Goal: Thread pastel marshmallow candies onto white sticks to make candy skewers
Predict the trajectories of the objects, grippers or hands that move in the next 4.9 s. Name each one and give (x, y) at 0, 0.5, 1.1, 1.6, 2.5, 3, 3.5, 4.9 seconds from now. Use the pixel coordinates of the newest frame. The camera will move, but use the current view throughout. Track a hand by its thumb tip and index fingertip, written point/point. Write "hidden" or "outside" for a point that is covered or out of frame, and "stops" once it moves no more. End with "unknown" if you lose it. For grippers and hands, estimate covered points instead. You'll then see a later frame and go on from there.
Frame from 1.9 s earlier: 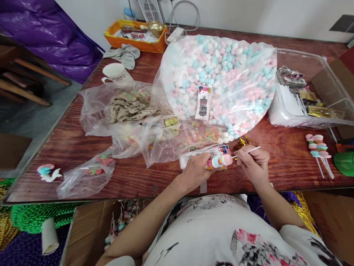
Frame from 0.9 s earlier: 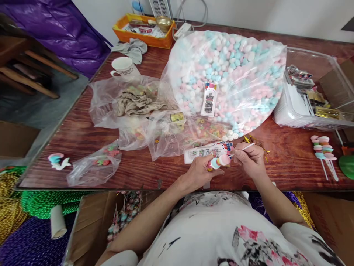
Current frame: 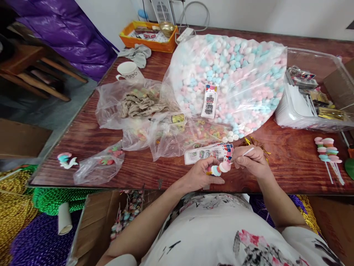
pastel marshmallow skewer: (222, 168) (223, 158) (225, 166) (222, 169) (224, 173) (221, 172) (226, 166) (227, 169)
clear printed candy wrapper: (211, 171) (214, 165) (213, 170) (213, 173) (213, 182) (210, 175) (213, 172) (212, 173)
left hand: (225, 183)/(222, 169) (221, 174)/(218, 146) (223, 181)/(217, 176) (225, 181)/(215, 178) (221, 202)/(215, 189) (223, 190)/(216, 180) (221, 187)/(216, 157) (223, 184)/(215, 178)
right hand: (237, 160)/(235, 167) (234, 144)/(237, 155) (244, 164)/(239, 167) (234, 163)/(234, 168) (239, 166)/(233, 167) (237, 167)/(231, 170) (246, 164)/(240, 164) (247, 166)/(249, 165)

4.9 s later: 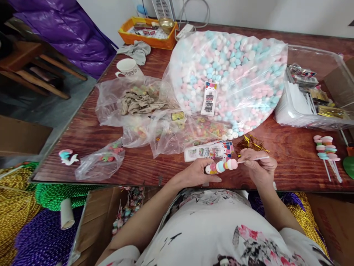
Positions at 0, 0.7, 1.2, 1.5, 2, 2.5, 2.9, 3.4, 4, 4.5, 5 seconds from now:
pastel marshmallow skewer: (226, 166) (206, 150) (196, 144) (192, 148) (213, 153) (222, 155) (217, 158) (212, 158) (218, 151) (212, 156) (214, 156)
clear printed candy wrapper: (211, 170) (202, 156) (192, 149) (192, 151) (205, 159) (213, 166) (209, 166) (209, 168) (208, 160) (204, 163) (207, 164)
left hand: (222, 181)/(214, 175) (217, 168)/(216, 158) (205, 153)/(201, 147) (204, 155)/(198, 152) (209, 169)/(206, 136) (221, 181)/(216, 179) (219, 171)/(216, 166) (220, 180)/(211, 175) (213, 166)/(212, 157) (215, 174)/(213, 165) (219, 174)/(213, 167)
right hand: (246, 162)/(248, 162) (215, 136)/(218, 138) (202, 135)/(204, 139) (194, 145)/(197, 149) (223, 141)/(224, 143) (241, 142)/(239, 145) (232, 146)/(231, 150) (218, 144)/(219, 147) (232, 137)/(234, 140) (221, 145)/(222, 148) (221, 143)/(223, 147)

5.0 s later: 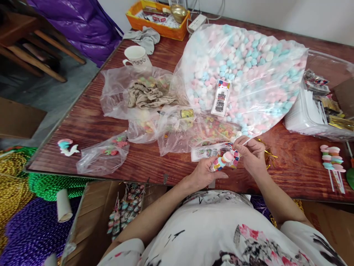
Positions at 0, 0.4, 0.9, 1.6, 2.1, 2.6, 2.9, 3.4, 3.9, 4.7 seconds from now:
pastel marshmallow skewer: (225, 159) (226, 163) (229, 165) (228, 159) (219, 162) (220, 162) (219, 168) (216, 160) (213, 172) (219, 173)
clear printed candy wrapper: (216, 166) (219, 169) (223, 173) (219, 163) (217, 166) (219, 165) (218, 171) (215, 164) (211, 176) (218, 176)
left hand: (229, 177)/(222, 169) (232, 183)/(229, 172) (236, 193)/(223, 184) (229, 171)/(226, 165) (233, 172)/(228, 162) (226, 162)/(224, 163) (224, 156)/(220, 163) (217, 154)/(220, 154) (222, 164)/(215, 171) (226, 173)/(221, 179)
right hand: (236, 147)/(237, 150) (237, 152)/(236, 155) (238, 152)/(237, 156) (237, 148)/(238, 153) (221, 159)/(222, 163) (228, 150)/(228, 143) (224, 149)/(218, 143) (222, 152)/(219, 153) (226, 157)/(220, 153) (233, 172)/(226, 166)

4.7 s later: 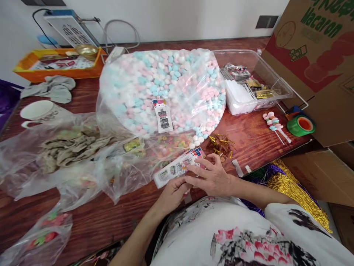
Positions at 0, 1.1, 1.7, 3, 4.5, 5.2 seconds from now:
pastel marshmallow skewer: (186, 188) (183, 189) (192, 178) (177, 188) (179, 202) (179, 183)
clear printed candy wrapper: (186, 191) (182, 193) (191, 182) (176, 193) (178, 202) (180, 188)
gold twist tie: hidden (217, 154) (199, 166) (175, 175) (187, 202) (173, 159)
left hand: (192, 184)/(190, 193) (188, 182)/(190, 180) (196, 171)/(198, 172) (180, 176)/(183, 183) (172, 205)/(173, 201) (166, 170)/(160, 147)
right hand: (197, 180)/(187, 178) (220, 160)/(218, 163) (206, 168)/(203, 172) (184, 174)/(173, 170) (191, 200)/(191, 201) (178, 166)/(180, 171)

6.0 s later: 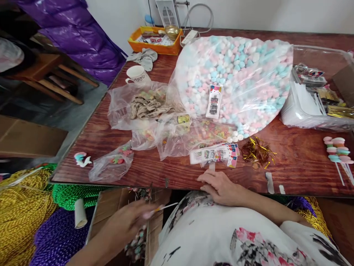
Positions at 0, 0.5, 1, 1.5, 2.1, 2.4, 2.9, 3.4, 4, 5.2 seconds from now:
pastel marshmallow skewer: (338, 151) (338, 151) (338, 151) (330, 145) (312, 148) (299, 142) (299, 145) (264, 147) (240, 149) (231, 159)
clear printed candy wrapper: (213, 154) (213, 154) (213, 154) (213, 154) (213, 154) (220, 147) (221, 148) (220, 148) (218, 150) (222, 158)
right hand: (203, 187)/(200, 186) (273, 164)/(268, 162) (328, 157)/(343, 159) (328, 159)/(326, 159) (329, 156)/(329, 154) (321, 138)/(321, 140) (317, 141)/(312, 145) (298, 154)/(292, 156) (268, 162)/(260, 162) (259, 162)/(250, 162)

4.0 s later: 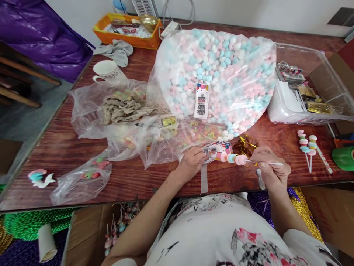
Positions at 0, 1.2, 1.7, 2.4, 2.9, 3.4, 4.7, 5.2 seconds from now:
pastel marshmallow skewer: (233, 158) (224, 166) (218, 168) (216, 171) (222, 166) (215, 171) (193, 185) (184, 201)
clear printed candy wrapper: (209, 154) (213, 162) (206, 162) (210, 168) (212, 167) (210, 169) (206, 175) (204, 182)
left hand: (207, 157)/(207, 159) (212, 166)/(213, 160) (206, 161)/(202, 161) (221, 172)/(212, 169) (217, 172)/(212, 168) (219, 176)/(214, 165) (211, 169)/(216, 169) (207, 167)/(212, 158)
right hand: (260, 163)/(252, 163) (251, 163)/(243, 164) (247, 167)/(239, 167) (228, 165)/(221, 170) (235, 155)/(232, 160) (222, 162)/(221, 169) (213, 162)/(213, 161) (212, 173)/(212, 160)

